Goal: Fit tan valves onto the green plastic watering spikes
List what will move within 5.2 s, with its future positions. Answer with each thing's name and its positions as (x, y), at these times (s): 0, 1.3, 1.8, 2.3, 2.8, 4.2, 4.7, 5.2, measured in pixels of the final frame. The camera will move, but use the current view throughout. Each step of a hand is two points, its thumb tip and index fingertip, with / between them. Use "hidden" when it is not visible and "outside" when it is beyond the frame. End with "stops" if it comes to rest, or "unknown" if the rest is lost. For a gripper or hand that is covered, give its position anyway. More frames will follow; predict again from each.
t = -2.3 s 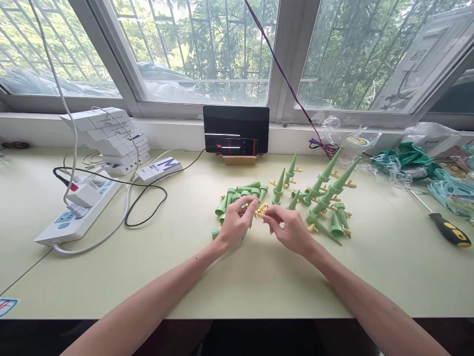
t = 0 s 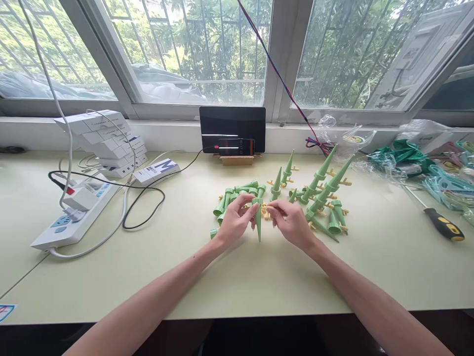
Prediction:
right hand: (268, 207)/(267, 214) (267, 206)/(268, 212) (268, 206)/(270, 218) (268, 206)/(276, 224) (269, 205)/(270, 218) (268, 207)/(276, 223) (263, 211)/(266, 210) (265, 211)/(265, 213)

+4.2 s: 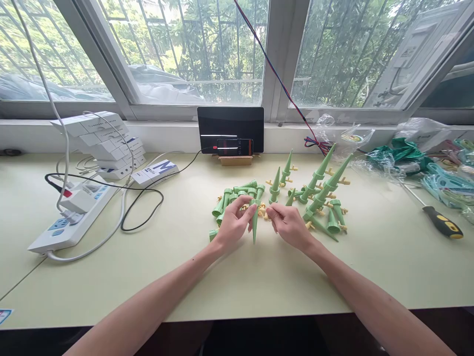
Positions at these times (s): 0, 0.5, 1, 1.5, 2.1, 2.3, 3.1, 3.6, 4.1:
right hand: (267, 207)/(275, 224) (262, 211)/(265, 210) (264, 211)/(264, 213) (265, 211)/(266, 218) (266, 208)/(274, 222) (267, 208)/(277, 222) (266, 209)/(260, 201) (267, 209)/(260, 206) (266, 208)/(266, 219)

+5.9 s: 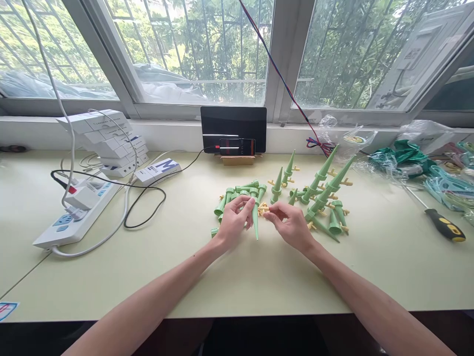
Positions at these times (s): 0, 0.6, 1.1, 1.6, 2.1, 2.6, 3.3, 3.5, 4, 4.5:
left hand: (255, 200)/(255, 206) (260, 204)/(258, 208) (262, 208)/(262, 209) (262, 205)/(263, 209) (255, 199)/(255, 208) (257, 200)/(257, 210) (257, 202)/(260, 205) (259, 204)/(260, 204) (257, 202)/(257, 208) (255, 199)/(255, 207)
right hand: (265, 212)/(268, 217) (268, 209)/(275, 222) (269, 207)/(278, 225) (268, 206)/(273, 222) (266, 210)/(262, 207) (269, 209)/(262, 214) (269, 206)/(269, 224) (269, 206)/(269, 223) (266, 207)/(268, 222) (265, 210)/(264, 214)

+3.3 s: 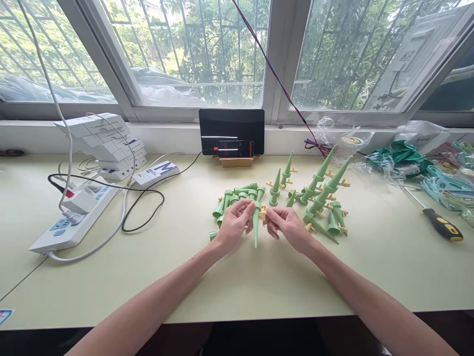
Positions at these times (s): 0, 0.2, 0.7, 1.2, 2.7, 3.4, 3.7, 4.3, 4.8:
right hand: (267, 208)/(268, 226) (267, 208)/(268, 225) (264, 209)/(267, 224) (263, 212)/(263, 216) (266, 208)/(273, 228) (267, 206)/(266, 216) (266, 209)/(261, 210) (266, 211)/(263, 217) (266, 209)/(274, 228)

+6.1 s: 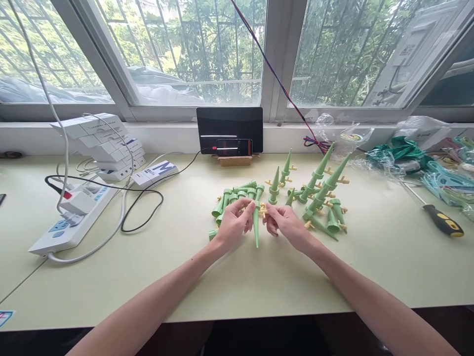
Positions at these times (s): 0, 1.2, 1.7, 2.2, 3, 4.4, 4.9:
right hand: (266, 202)/(268, 225) (260, 215)/(263, 220) (259, 215)/(261, 212) (262, 213)/(264, 213) (265, 208)/(272, 221) (266, 206)/(264, 219) (265, 208)/(269, 225)

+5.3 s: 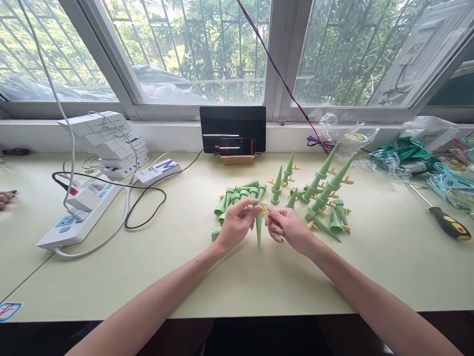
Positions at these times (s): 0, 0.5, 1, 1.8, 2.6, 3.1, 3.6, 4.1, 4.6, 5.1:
green plastic watering spike: (258, 223) (259, 224) (257, 218) (258, 223) (260, 224) (258, 220) (259, 224) (257, 222) (255, 218) (257, 210)
left hand: (261, 208)/(261, 207) (261, 208)/(261, 209) (256, 200)/(254, 207) (260, 206)/(259, 208) (262, 208)/(262, 211) (257, 202)/(258, 209) (262, 207)/(260, 208) (259, 205)/(259, 213) (259, 201)/(257, 217) (260, 203)/(262, 216)

